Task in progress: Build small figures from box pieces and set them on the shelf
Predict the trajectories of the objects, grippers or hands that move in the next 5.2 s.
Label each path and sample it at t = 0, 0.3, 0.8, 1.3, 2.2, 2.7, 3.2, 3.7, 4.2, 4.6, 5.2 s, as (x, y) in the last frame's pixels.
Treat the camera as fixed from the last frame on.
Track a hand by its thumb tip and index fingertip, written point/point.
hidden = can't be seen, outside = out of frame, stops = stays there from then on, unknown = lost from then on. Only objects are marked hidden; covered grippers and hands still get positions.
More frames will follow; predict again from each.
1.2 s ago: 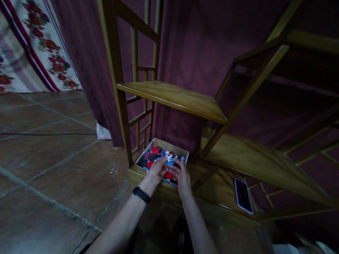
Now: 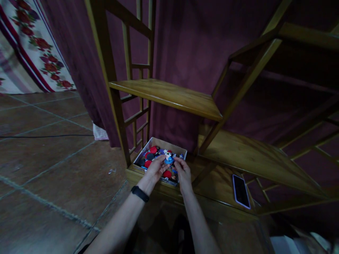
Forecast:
left hand: (166, 157)/(166, 156) (169, 158)/(167, 158) (172, 161)/(170, 160) (173, 163)/(169, 160) (170, 162)/(168, 160) (170, 164)/(170, 159) (169, 161)/(168, 159) (170, 162)/(169, 158) (171, 167)/(174, 159) (171, 160)/(171, 158) (164, 156)/(167, 155)

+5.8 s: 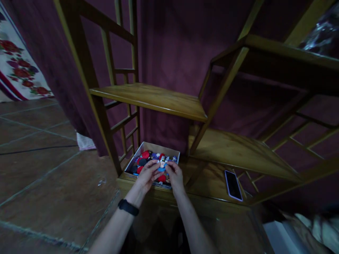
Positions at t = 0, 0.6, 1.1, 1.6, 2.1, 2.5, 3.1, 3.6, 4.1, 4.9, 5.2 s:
small blue and white figurine on a blue base: (163, 165) (167, 183) (172, 204) (174, 206) (183, 206) (185, 204) (186, 202) (180, 200) (184, 204) (196, 207) (226, 180)
left hand: (160, 165)/(158, 162) (166, 184)/(164, 179) (172, 206)/(171, 202) (172, 217)/(176, 206) (174, 213)/(181, 203) (176, 211)/(184, 201) (176, 210)/(185, 202) (179, 200)/(179, 199) (183, 206)/(180, 205) (155, 178)/(156, 170) (152, 177)/(153, 170)
right hand: (166, 166)/(165, 164) (175, 185)/(173, 183) (180, 208)/(179, 202) (178, 209)/(180, 204) (183, 208)/(184, 199) (184, 208)/(186, 198) (186, 210)/(188, 201) (186, 205)/(185, 199) (185, 208)/(184, 199) (199, 212)/(195, 202) (230, 184)/(224, 173)

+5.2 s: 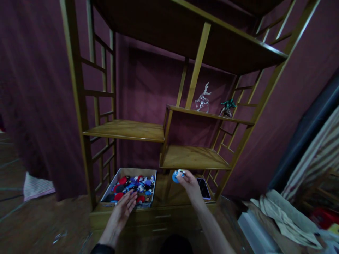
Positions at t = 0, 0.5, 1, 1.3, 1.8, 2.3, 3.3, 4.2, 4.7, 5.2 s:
small blue and white figurine on a blue base: (178, 176) (171, 156) (169, 158) stops
left hand: (131, 196)/(132, 190) (131, 196)/(132, 191) (132, 195)/(133, 190) (133, 194)/(134, 190) (132, 195)/(134, 191) (132, 194)/(134, 190) (119, 198)/(120, 194) (106, 185)/(105, 182) (104, 183)/(103, 180) (100, 184)/(99, 181)
right hand: (178, 176)/(178, 172) (169, 156)/(171, 154) (168, 159)/(169, 156) (168, 160)/(169, 157) (169, 159)/(169, 157) (169, 164)/(170, 156) (171, 161)/(174, 153) (134, 191)/(130, 187) (141, 194)/(138, 195) (119, 198)/(114, 195)

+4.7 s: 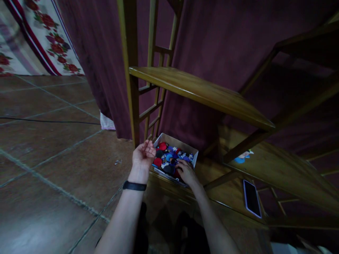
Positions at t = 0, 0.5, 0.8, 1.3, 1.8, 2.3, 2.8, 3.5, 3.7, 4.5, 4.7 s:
left hand: (148, 145)/(147, 141) (144, 144)/(143, 141) (144, 144)/(144, 140) (144, 143)/(144, 140) (144, 143)/(144, 139) (145, 142)/(145, 138) (147, 142)/(148, 138) (148, 143)/(148, 139) (148, 143)/(147, 139) (157, 144)/(158, 141) (162, 146)/(163, 143)
right hand: (179, 169)/(176, 168) (158, 163)/(154, 157) (152, 161)/(153, 152) (173, 164)/(170, 155) (176, 164)/(175, 153) (156, 162)/(152, 158) (160, 153)/(161, 147) (181, 180)/(170, 177) (179, 175)/(170, 170) (194, 168)/(188, 168) (189, 170)/(186, 167)

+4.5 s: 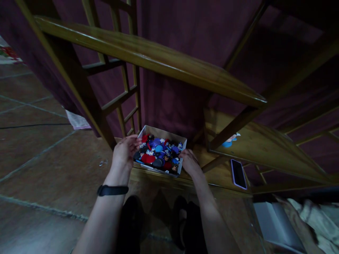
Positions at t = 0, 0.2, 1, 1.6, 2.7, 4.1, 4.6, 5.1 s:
small blue and white figurine body: hidden hidden hidden (168, 151) (178, 145) (182, 144) (181, 145) (178, 147)
round blue figurine base: (159, 149) (159, 149) (159, 149) (159, 149) (159, 149) (159, 149) (160, 150) (168, 150)
left hand: (136, 140)/(137, 136) (142, 141)/(144, 137) (136, 142)/(137, 137) (167, 150)/(165, 149) unknown
right hand: (183, 158)/(177, 159) (178, 161)/(175, 158) (175, 159)/(173, 155) (172, 150)/(171, 149) (177, 149)/(179, 145) (180, 147)/(182, 146) (181, 148)/(182, 146) (176, 149)/(178, 148)

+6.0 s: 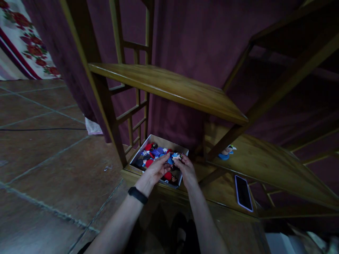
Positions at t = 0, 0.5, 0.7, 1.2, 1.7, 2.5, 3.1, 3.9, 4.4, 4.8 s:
small blue and white figurine body: (176, 157) (175, 157) (176, 158) (176, 158) (176, 159) (174, 158) (172, 159) (168, 155) (168, 158) (167, 155)
left hand: (170, 155)/(172, 156) (170, 154)/(170, 157) (171, 157)/(170, 158) (171, 158)/(171, 160) (172, 159)/(171, 160) (170, 158)/(168, 158) (167, 159)/(166, 159) (165, 159)/(164, 156) (165, 161)/(163, 158) (165, 158)/(164, 155)
right hand: (176, 159)/(176, 155) (174, 160)/(176, 155) (175, 160)/(177, 156) (174, 161)/(176, 156) (174, 161)/(175, 157) (173, 159)/(173, 156) (170, 161)/(170, 156) stops

